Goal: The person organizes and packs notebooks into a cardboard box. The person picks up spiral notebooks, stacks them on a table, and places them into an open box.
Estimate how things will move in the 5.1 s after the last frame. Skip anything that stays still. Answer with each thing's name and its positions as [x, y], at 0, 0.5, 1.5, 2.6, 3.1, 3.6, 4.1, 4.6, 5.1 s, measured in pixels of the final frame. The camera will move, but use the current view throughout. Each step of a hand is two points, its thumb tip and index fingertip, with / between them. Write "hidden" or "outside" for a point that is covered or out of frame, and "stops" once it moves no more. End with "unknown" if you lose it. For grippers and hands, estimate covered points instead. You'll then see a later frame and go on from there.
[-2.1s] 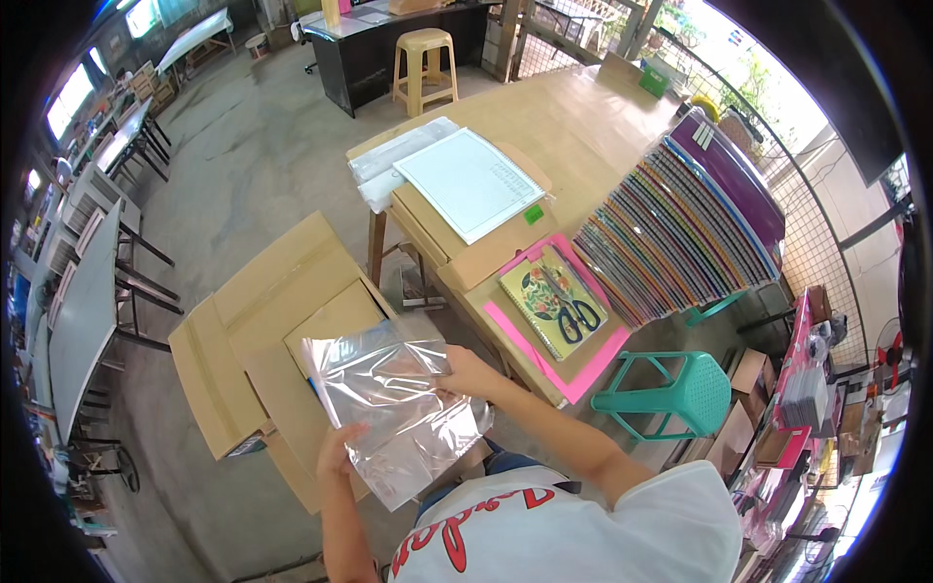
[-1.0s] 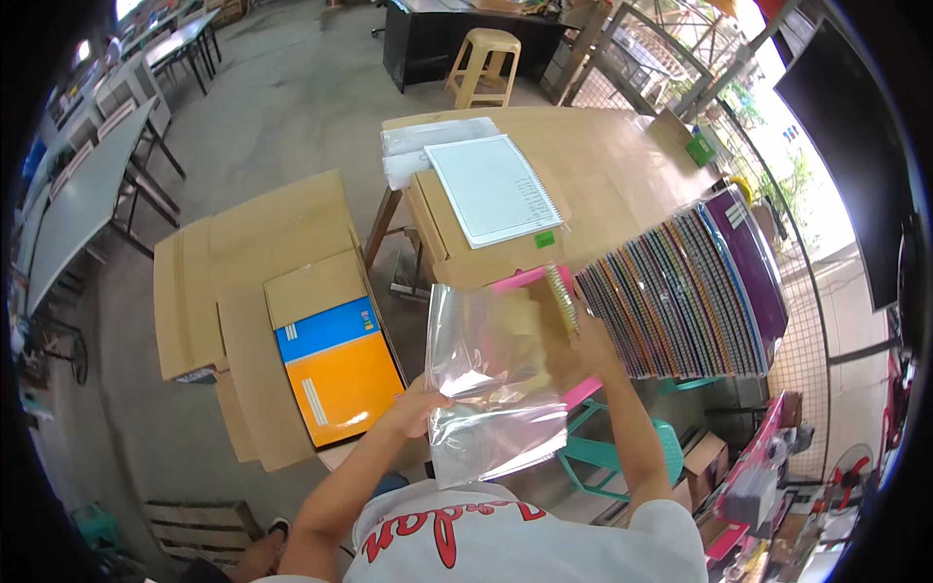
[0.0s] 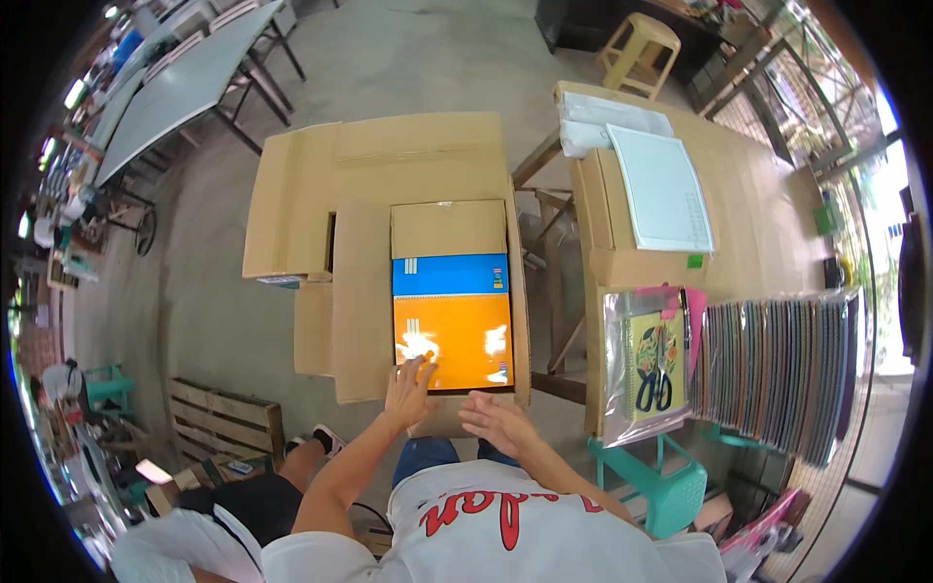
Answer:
stack of orange spiral notebooks: [452, 341] [452, 341] [448, 341] [445, 337] [449, 361] [508, 430] [563, 487] [648, 523] [732, 484]
blue spiral notebook: hidden hidden hidden hidden hidden hidden [543, 442] [710, 552] [783, 491]
left hand: [439, 400]/[434, 365] [424, 403]/[426, 352] [402, 366]/[426, 326] [416, 349]/[425, 294] [394, 289]/[396, 287] [464, 399]/[489, 384] [550, 505]/[575, 472] [675, 565]/[706, 546] [784, 489]/[796, 480]
right hand: [481, 404]/[474, 397] [447, 358]/[461, 366] [432, 353]/[438, 370] [430, 350]/[445, 374] [444, 378]/[462, 385] [510, 460]/[517, 430] [549, 494]/[559, 464] [626, 541]/[636, 519] [714, 506]/[727, 483]

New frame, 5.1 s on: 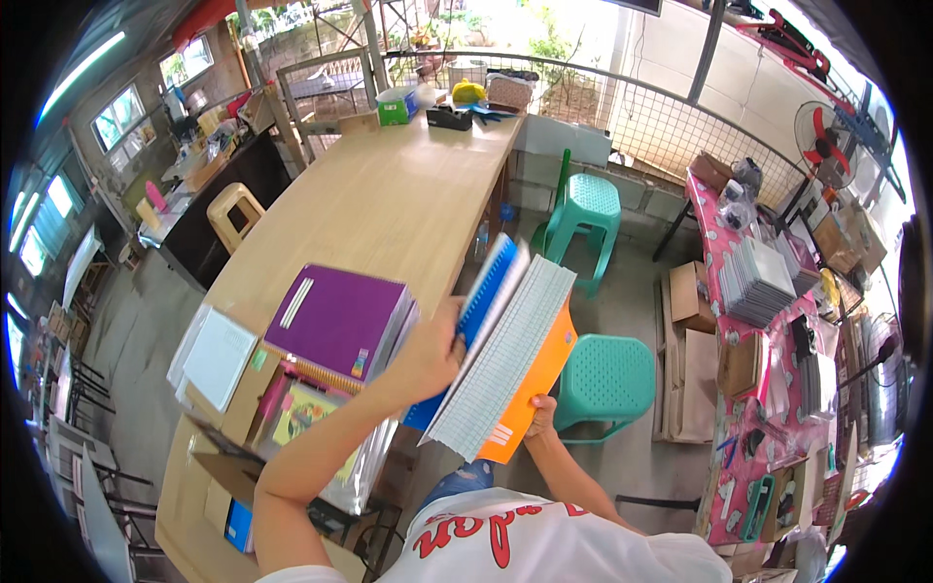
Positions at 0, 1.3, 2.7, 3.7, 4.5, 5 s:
stack of orange spiral notebooks: [518, 364] [469, 200] [493, 215] [401, 178] [343, 166] [381, 157]
blue spiral notebook: [469, 332] [418, 101] [467, 227] [419, 180] [365, 170] [361, 162]
left hand: [460, 334]/[464, 302] [396, 102]/[382, 98] [477, 236]/[473, 255] [415, 185]/[386, 197] [355, 174]/[346, 194] [400, 184]/[380, 198]
right hand: [532, 401]/[513, 372] [476, 185]/[471, 188] [456, 207]/[445, 204] [427, 165]/[409, 166] [375, 153]/[379, 156] [389, 123]/[385, 122]

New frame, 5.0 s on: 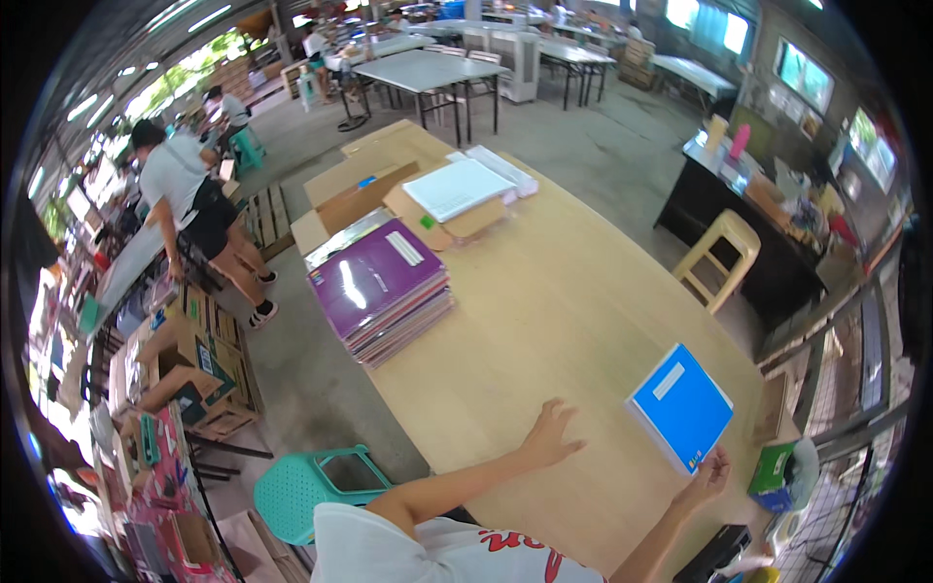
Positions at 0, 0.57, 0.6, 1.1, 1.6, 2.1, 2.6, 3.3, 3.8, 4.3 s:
stack of blue spiral notebooks: hidden [362, 187] [362, 187] [362, 187] [362, 187] [380, 192] [375, 191] hidden hidden [227, 371]
left hand: [584, 446]/[576, 411] [277, 348]/[300, 333] [273, 338]/[293, 322] [285, 223]/[289, 217] [367, 210]/[373, 213] [392, 203]/[400, 209] [388, 200]/[387, 215] [343, 231]/[354, 247] [303, 276]/[320, 293] [258, 374]/[286, 396]
right hand: [712, 457]/[720, 450] [296, 272]/[297, 253] [288, 263]/[291, 245] [283, 200]/[290, 193] [296, 194]/[305, 191] [304, 185]/[315, 188] [280, 232]/[292, 238] [254, 278]/[265, 288] [253, 308]/[268, 315] [243, 468]/[268, 426]

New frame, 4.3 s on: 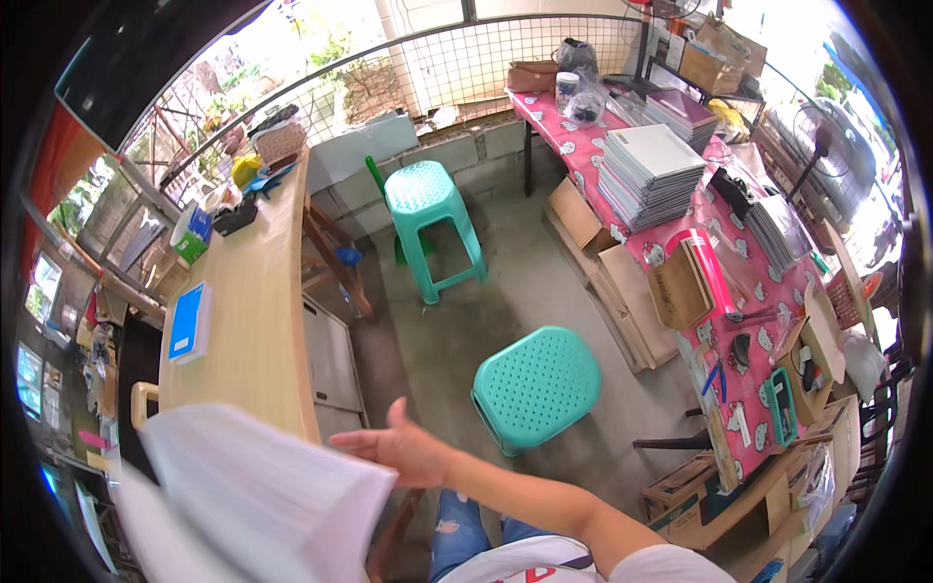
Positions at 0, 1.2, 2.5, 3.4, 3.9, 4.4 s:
stack of blue spiral notebooks: [262, 496] [404, 167] [450, 115] [453, 122] [401, 134] [296, 191]
left hand: [322, 514]/[334, 487] [386, 183]/[388, 194] [430, 123]/[430, 133] [434, 114]/[434, 125] [378, 133]/[379, 144] [285, 194]/[291, 200]
right hand: [397, 400]/[334, 447] [424, 185]/[445, 201] [462, 136]/[470, 149] [460, 149]/[467, 163] [406, 156]/[418, 164] [307, 184]/[314, 192]

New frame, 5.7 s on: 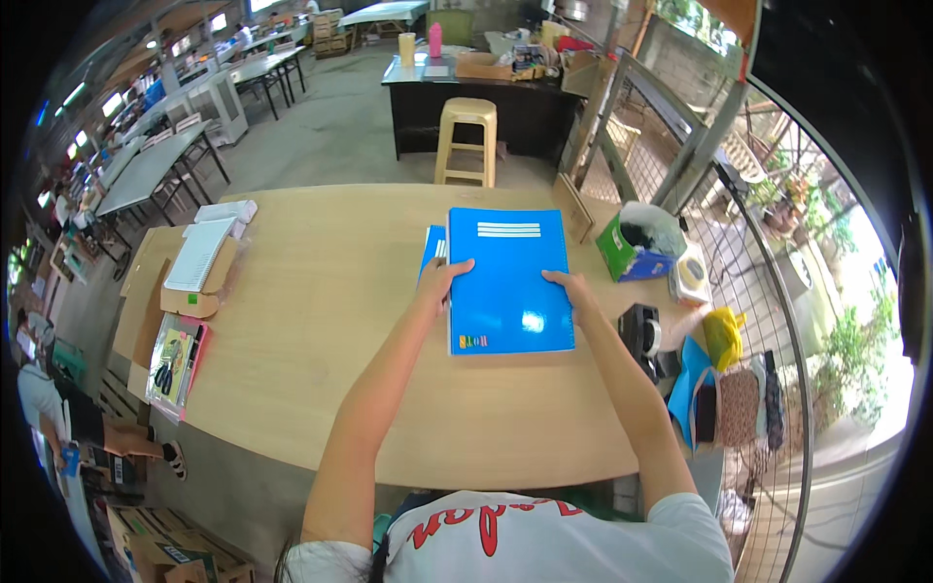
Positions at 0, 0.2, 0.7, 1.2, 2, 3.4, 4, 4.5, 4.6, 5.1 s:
stack of blue spiral notebooks: [509, 281] [499, 255] [480, 258] stops
pink paper sheet: hidden hidden hidden hidden [107, 328] [121, 339] [212, 402] [205, 382] [210, 375] [219, 361]
left hand: [480, 260]/[470, 260] [476, 230]/[463, 237] [440, 247]/[408, 243] [279, 447]/[265, 432] [126, 397]/[123, 392] [118, 347]/[129, 336] [200, 380]/[204, 385] [188, 369]/[189, 371] [188, 372]/[190, 374] [137, 339]/[136, 335]
right hand: [549, 276]/[547, 277] [536, 253]/[537, 257] [526, 252]/[560, 246] [325, 486]/[311, 467] [124, 402]/[120, 387] [136, 358]/[146, 349] [235, 412]/[243, 409] [223, 385]/[231, 383] [221, 372]/[231, 370] [138, 324]/[144, 317]

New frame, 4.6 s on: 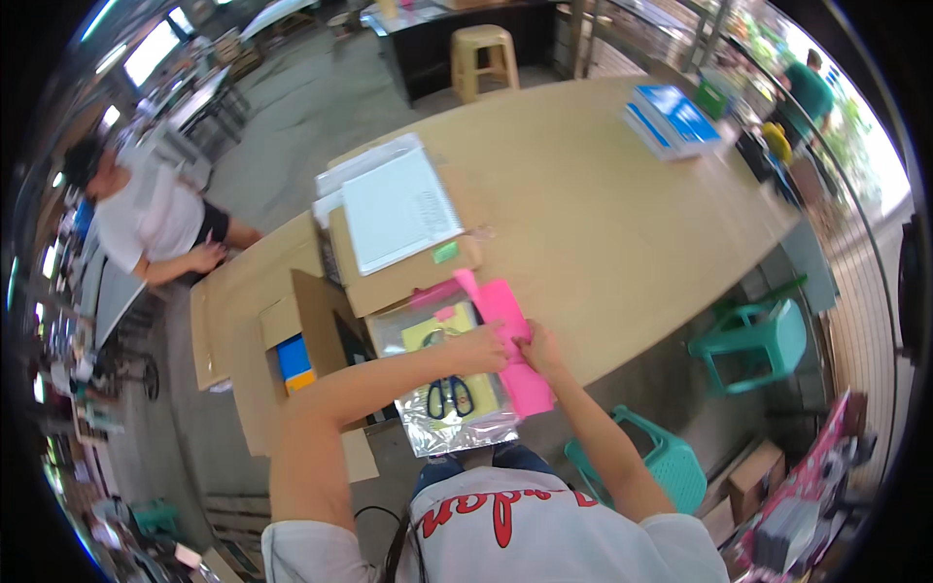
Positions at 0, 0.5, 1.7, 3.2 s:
pink paper sheet: [515, 347] [513, 322] stops
stack of orange spiral notebooks: [300, 382] [300, 382] [331, 398] [357, 440]
left hand: [490, 365]/[492, 367] [319, 414]/[306, 412] [338, 399]/[347, 405] [325, 424]/[332, 390]
right hand: [522, 334]/[530, 323] [383, 359]/[382, 343] [341, 378]/[353, 354] [435, 460]/[432, 416]

